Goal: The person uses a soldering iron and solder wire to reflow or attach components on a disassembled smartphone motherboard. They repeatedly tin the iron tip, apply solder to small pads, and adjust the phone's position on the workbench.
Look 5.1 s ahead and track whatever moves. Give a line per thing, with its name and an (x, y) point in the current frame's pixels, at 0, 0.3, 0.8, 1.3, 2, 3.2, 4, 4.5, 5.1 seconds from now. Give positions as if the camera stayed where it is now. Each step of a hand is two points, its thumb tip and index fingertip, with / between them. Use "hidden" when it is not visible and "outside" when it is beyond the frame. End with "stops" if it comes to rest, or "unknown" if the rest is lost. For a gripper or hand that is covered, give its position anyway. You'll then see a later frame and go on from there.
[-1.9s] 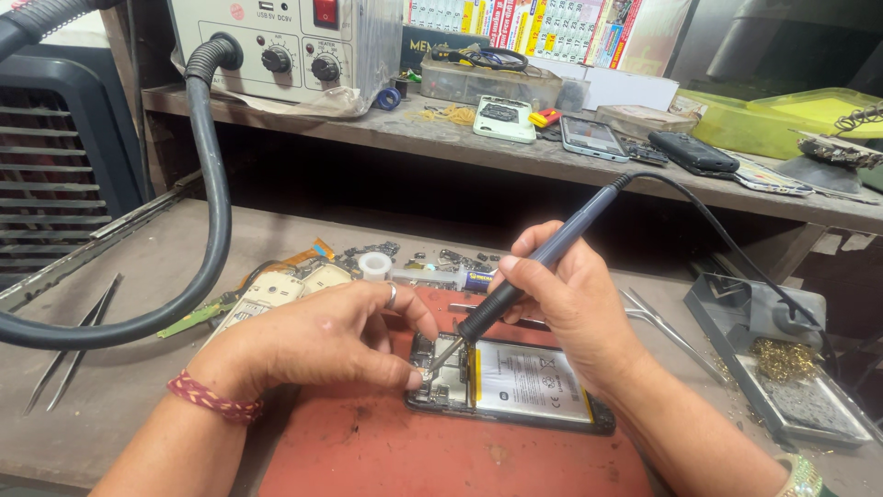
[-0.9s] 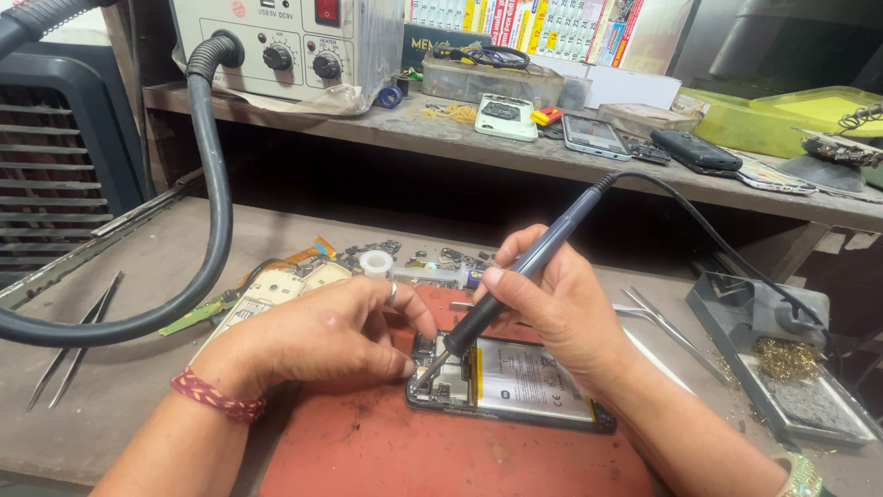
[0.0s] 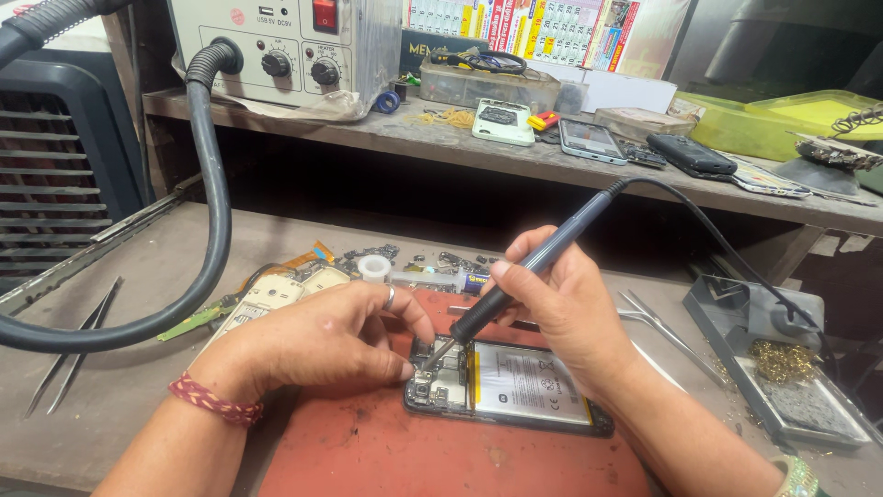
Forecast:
left hand: (413, 376)/(431, 356) (412, 375)/(430, 357) (415, 376)/(430, 359) (412, 378)/(427, 359) (419, 354)/(431, 343) (419, 362)/(435, 342) stops
right hand: (501, 268)/(510, 258) (495, 271)/(504, 262) (494, 273)/(504, 259) (495, 273)/(504, 259) (514, 254)/(528, 250) (505, 261)/(521, 256) stops

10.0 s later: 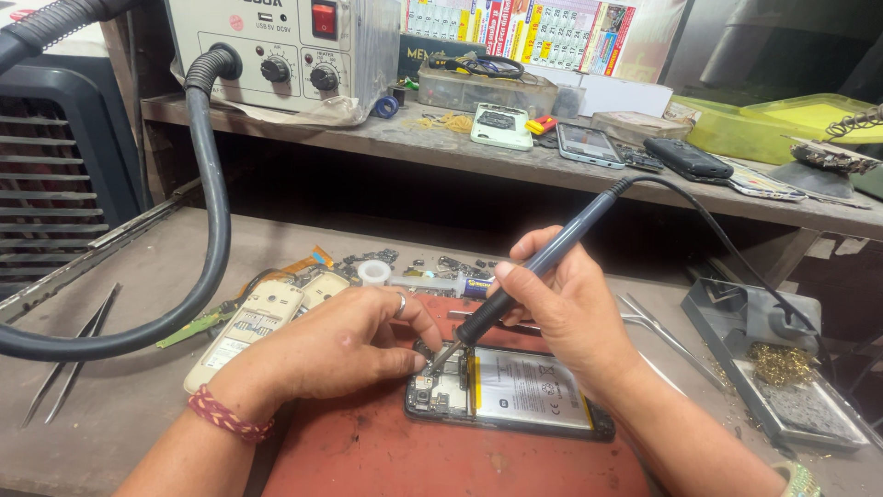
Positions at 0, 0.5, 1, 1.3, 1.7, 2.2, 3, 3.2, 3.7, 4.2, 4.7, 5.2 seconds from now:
dark blue soldering iron: (539, 265) (541, 263) (560, 257) (570, 251) (585, 243) (577, 230) (547, 238) stops
left hand: (417, 368)/(436, 355) (421, 370)/(437, 355) (418, 358)/(435, 346) (429, 338)/(434, 332) (440, 316)/(446, 306) (432, 328)/(439, 323) (434, 332)/(441, 327) (435, 334)/(443, 328) (434, 337)/(441, 332) stops
right hand: (504, 268)/(515, 258) (505, 268)/(517, 258) (526, 256)/(539, 242) (539, 240)/(546, 235) (566, 223)/(567, 223) (540, 238)/(548, 226) (509, 261)/(515, 253) (508, 261)/(515, 254) (509, 261)/(513, 254) (510, 262)/(512, 255) stops

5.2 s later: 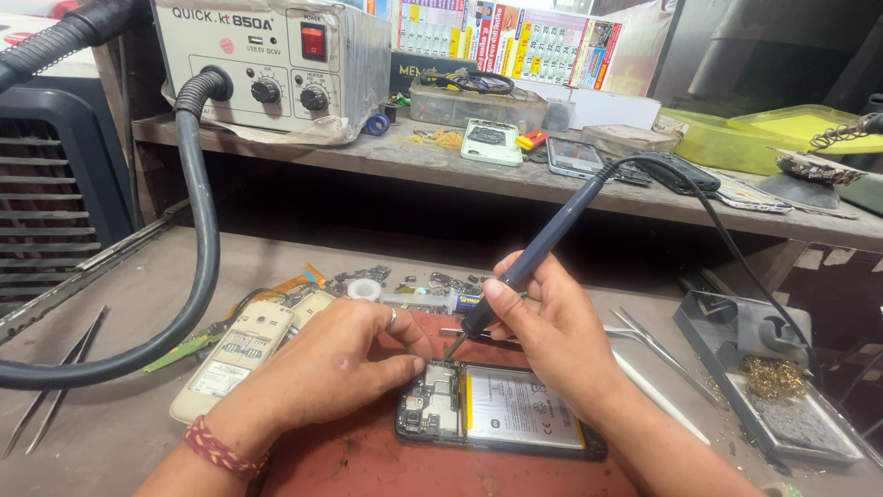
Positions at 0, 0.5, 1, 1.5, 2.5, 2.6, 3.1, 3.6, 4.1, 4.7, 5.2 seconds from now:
dark blue soldering iron: (528, 262) (526, 262) (526, 262) (529, 263) (523, 266) (526, 264) (527, 264) (540, 258) stops
left hand: (421, 365)/(427, 360) (421, 366)/(427, 358) (419, 367)/(425, 360) (415, 370)/(429, 358) (417, 372)/(432, 350) (421, 373)/(429, 355) (420, 373)/(430, 355) (417, 367)/(428, 356) (425, 365)/(438, 355) (437, 374)/(442, 361) (436, 377)/(453, 357)
right hand: (490, 285)/(493, 278) (489, 286)/(490, 273) (486, 286)/(491, 274) (496, 283)/(495, 271) (485, 289)/(487, 278) (487, 289)/(488, 277) (489, 287)/(489, 279) (503, 278)/(504, 269) (508, 276)/(514, 271) stops

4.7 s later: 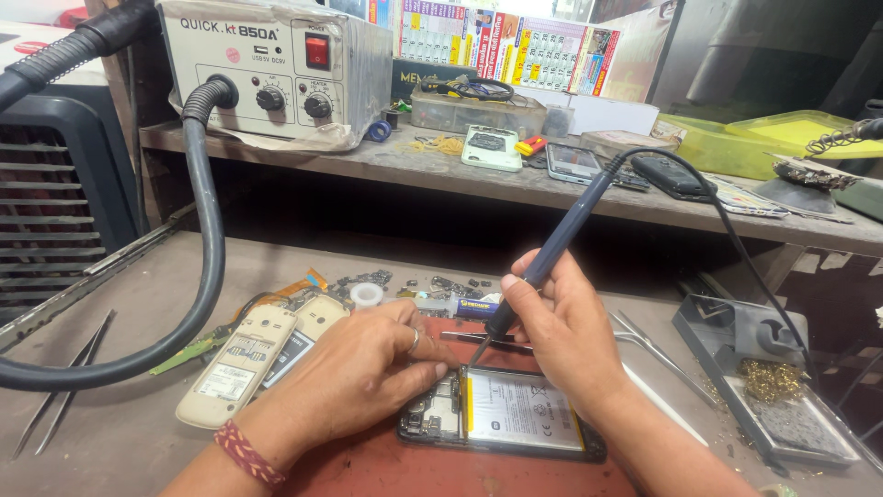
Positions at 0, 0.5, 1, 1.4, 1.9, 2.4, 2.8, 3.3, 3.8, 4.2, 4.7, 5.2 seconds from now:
dark blue soldering iron: (545, 261) (543, 262) (546, 260) (543, 261) (547, 260) (543, 260) (543, 261) (546, 259) (522, 277) (523, 276) (552, 266) (549, 266)
left hand: (438, 375)/(443, 362) (438, 377)/(454, 359) (415, 367)/(456, 357) (413, 371)/(455, 360) (416, 367)/(454, 359) (411, 373)/(458, 361) (408, 370)/(453, 363) (434, 373)/(459, 360) (434, 379)/(443, 375) (435, 380)/(444, 373) (410, 379)/(451, 394) (407, 384)/(443, 401)
right hand: (508, 281)/(513, 276) (507, 282)/(511, 276) (509, 281)/(514, 274) (507, 284)/(512, 277) (509, 282)/(514, 274) (506, 284)/(512, 278) (504, 284)/(510, 278) (507, 282)/(511, 277) (492, 295)/(493, 293) (490, 297)/(493, 292) (519, 276)/(522, 273) (517, 273)/(520, 276)

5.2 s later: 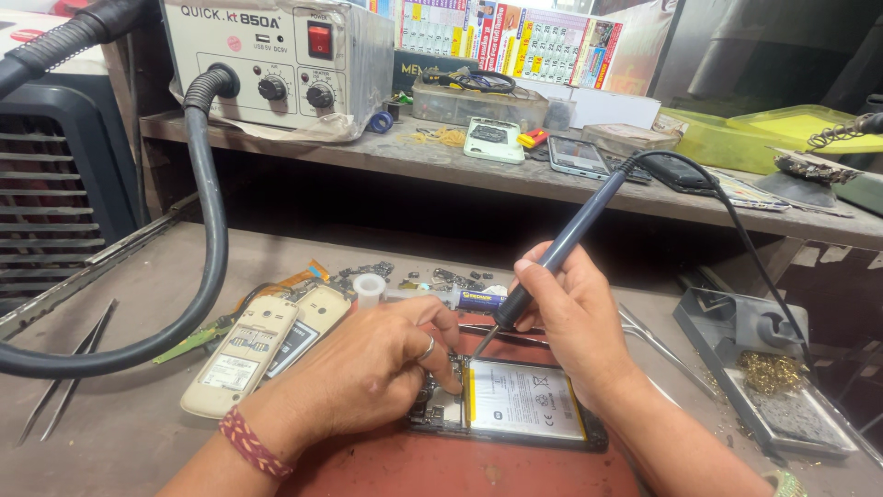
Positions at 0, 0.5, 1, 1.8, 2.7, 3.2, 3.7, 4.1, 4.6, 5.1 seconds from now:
dark blue soldering iron: (555, 255) (559, 255) (559, 254) (561, 254) (561, 248) (586, 220) (635, 175) (683, 205) (692, 226) (693, 230)
flux syringe with blue label: (436, 297) (436, 297) (436, 297) (436, 297) (436, 297) (436, 297) (436, 297) (436, 297) (543, 285) (523, 264)
left hand: (414, 371)/(450, 388) (410, 364)/(460, 373) (413, 368)/(453, 377) (416, 368)/(452, 382) (416, 293)/(426, 277) (400, 257)/(402, 246) (429, 254)/(439, 234) (494, 268)/(516, 256) (516, 302)/(527, 283) (490, 282)/(503, 266)
right hand: (522, 263)/(525, 265) (525, 263)/(524, 264) (523, 263)/(525, 264) (528, 263)/(528, 264) (530, 250)/(529, 260) (550, 226)/(541, 231) (599, 181)/(588, 193) (650, 209)/(639, 219) (655, 237)/(646, 248) (658, 242)/(653, 247)

